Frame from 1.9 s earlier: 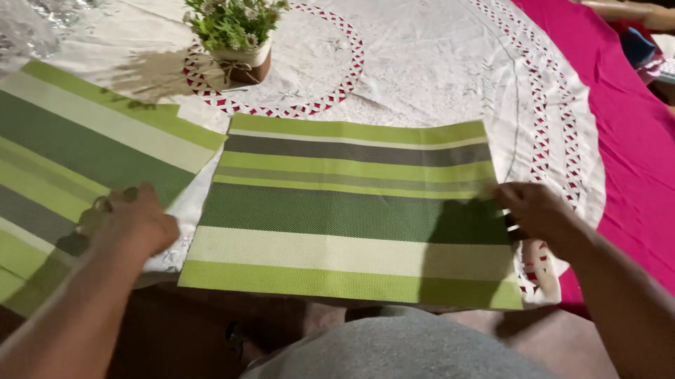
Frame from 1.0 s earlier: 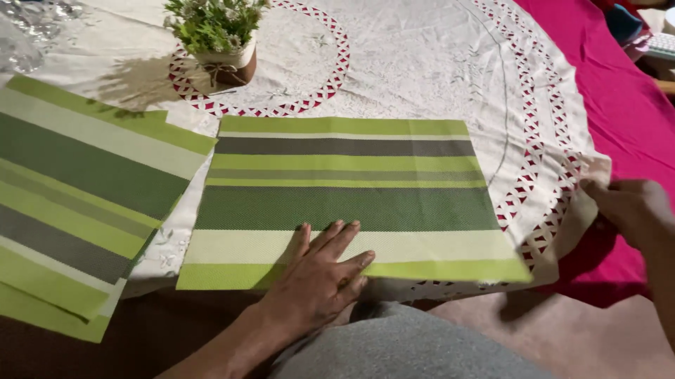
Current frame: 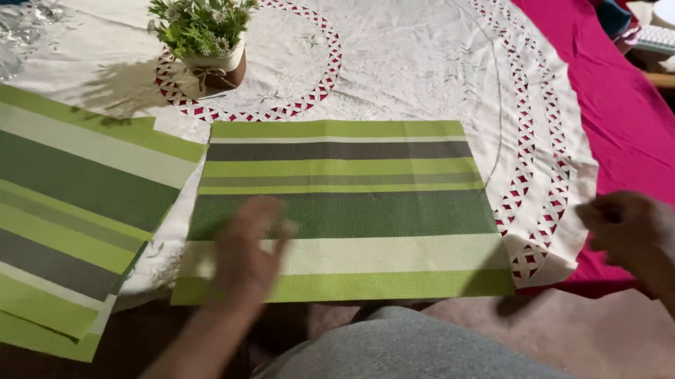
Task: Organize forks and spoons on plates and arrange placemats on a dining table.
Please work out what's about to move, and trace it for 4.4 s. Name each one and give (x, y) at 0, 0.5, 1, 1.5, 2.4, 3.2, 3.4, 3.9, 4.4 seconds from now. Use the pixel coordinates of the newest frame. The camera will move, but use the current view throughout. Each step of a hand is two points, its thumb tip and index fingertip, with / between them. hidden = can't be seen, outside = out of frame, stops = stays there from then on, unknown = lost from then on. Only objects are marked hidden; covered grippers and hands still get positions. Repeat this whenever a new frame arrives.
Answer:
green striped placemat: (342, 202) (348, 207) (382, 178) (388, 183) (381, 184) (375, 195) (383, 190) (421, 189) (417, 171)
left hand: (296, 234)/(286, 207) (242, 224)/(194, 208) (294, 261)/(295, 266) (288, 231)/(272, 219) (287, 113)/(279, 103) (255, 190)/(246, 188) (263, 176)/(260, 178) (297, 182)/(301, 190) (284, 156)/(281, 158)
right hand: (586, 209)/(599, 211) (503, 227)/(504, 226) (484, 63)/(478, 54) (528, 143)/(520, 149) (463, 218)/(450, 235) (504, 164)/(510, 170) (518, 161)/(514, 166) (557, 173)/(560, 177) (549, 156)/(552, 159)

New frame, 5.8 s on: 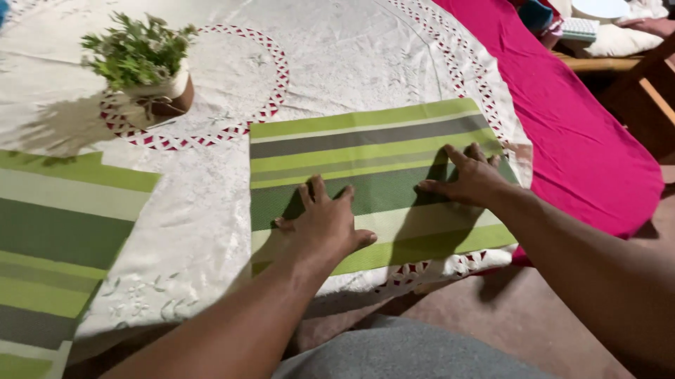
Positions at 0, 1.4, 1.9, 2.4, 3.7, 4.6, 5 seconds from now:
green striped placemat: (380, 179) (391, 139) stops
green striped placemat: (53, 253) outside outside (57, 284) (280, 216) stops
green striped placemat: hidden outside outside (145, 344) (314, 279) stops
green striped placemat: (86, 158) (86, 158) (86, 158) (86, 158) (30, 267) (82, 226) (61, 233)
left hand: (375, 239)/(349, 185) outside outside outside outside outside outside
right hand: (423, 190)/(449, 144) (65, 271)/(111, 269) (111, 236)/(131, 245) (241, 220)/(253, 219) (179, 208)/(192, 200) (165, 180)/(182, 180) (176, 190)/(189, 195)

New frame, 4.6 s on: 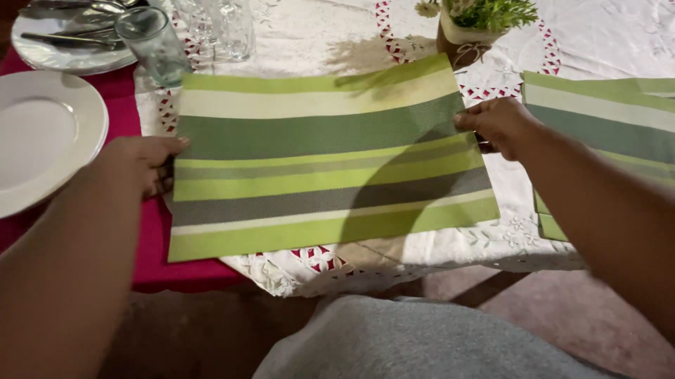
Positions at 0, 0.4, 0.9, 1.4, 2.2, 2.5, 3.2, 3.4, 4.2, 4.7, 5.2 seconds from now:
green striped placemat: (327, 163) (319, 165) (316, 164) (313, 166) (311, 170) (318, 169) (319, 169) (317, 171) (322, 179) stops
small potted plant: (477, 25) (477, 25) (477, 25) (477, 25) (477, 25) (477, 25) (477, 25) (477, 25) (462, 30) (463, 10) (462, 6)
left hand: (185, 144)/(182, 157) (193, 151)/(182, 159) (190, 192)/(181, 204) (198, 225)/(192, 241) (180, 225)/(174, 241) (181, 227)/(169, 243) (177, 224)/(155, 233) (200, 176)/(179, 171) (435, 34)/(419, 50) outside/(452, 29) (473, 105)/(453, 122)
right hand: (454, 121)/(457, 123) (452, 133)/(455, 139) (457, 153)/(461, 160) (457, 157)/(458, 162) (458, 159)/(462, 166) (458, 161)/(465, 165) (455, 167)/(467, 175) (461, 163)/(472, 170) (506, 47)/(492, 49) (496, 24)/(482, 25) (668, 93)/(655, 93)

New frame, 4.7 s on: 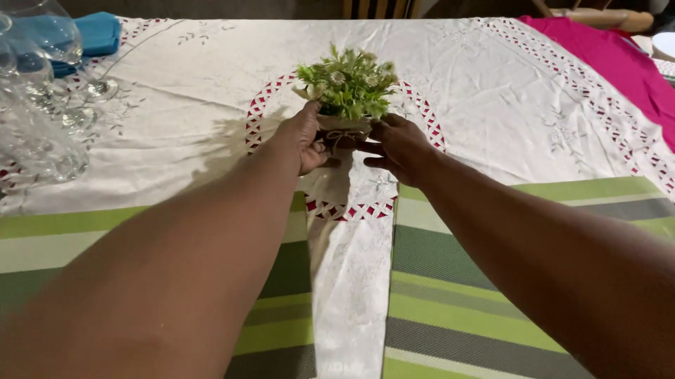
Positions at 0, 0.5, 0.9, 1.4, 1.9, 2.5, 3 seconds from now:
green striped placemat: (496, 284) (496, 284) (542, 279) (533, 326) (521, 271) (580, 339) outside
small potted plant: (346, 103) (341, 87) stops
left hand: (319, 89)/(338, 121) (356, 203)/(346, 216) (455, 291)/(394, 267) (392, 319)/(374, 296) (290, 375)/(286, 363) outside outside
right hand: (373, 121)/(365, 118) (550, 194)/(542, 189) (657, 308)/outside unknown

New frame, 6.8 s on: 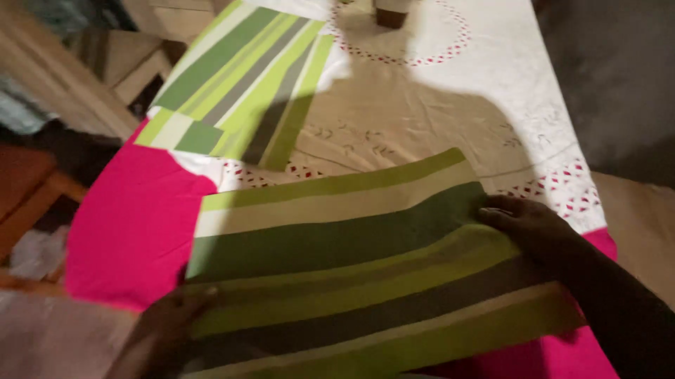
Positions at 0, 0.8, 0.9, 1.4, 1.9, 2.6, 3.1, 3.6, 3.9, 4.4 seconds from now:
green striped placemat: (353, 274) (352, 258) (340, 258) (318, 247) (396, 241) (459, 212) (435, 113) (415, 82) (402, 91) (369, 117)
right hand: (484, 214)/(483, 210) (448, 192)/(444, 190) (441, 197)/(435, 194) (417, 181)/(402, 183) (465, 153)/(457, 154) (464, 133)/(452, 141) (428, 56)/(415, 63) (398, 33)/(388, 40) (390, 38)/(386, 45) (370, 49)/(364, 50)

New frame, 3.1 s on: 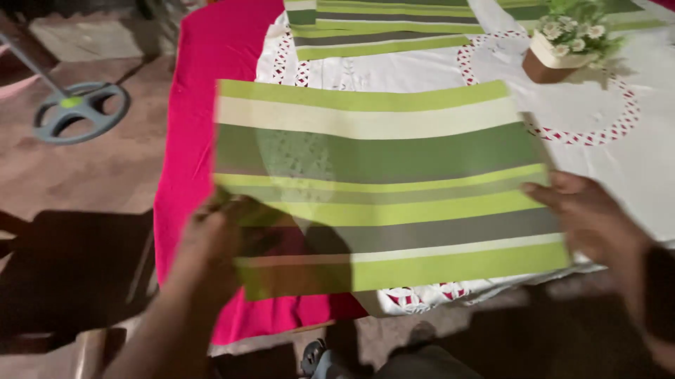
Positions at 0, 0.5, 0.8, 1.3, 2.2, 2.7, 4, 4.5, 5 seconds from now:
green striped placemat: (385, 189) (492, 199) (481, 194) (445, 183) (439, 164) (461, 150) (478, 154) (517, 178) (505, 194)
left hand: (233, 191)/(252, 188) (394, 243)/(397, 224) (352, 232)/(353, 235) (333, 182)/(317, 185) (332, 130)/(311, 126) (469, 195)/(449, 137) (484, 133)/(459, 103) (423, 186)/(419, 148) (386, 228)/(387, 188)
right hand: (525, 188)/(516, 184) (602, 169)/(586, 165) (596, 168)/(586, 173) (564, 154)/(567, 154) (536, 114)/(534, 107) (514, 168)/(524, 127) (503, 152)/(515, 105) (528, 167)/(542, 129) (510, 180)/(520, 150)

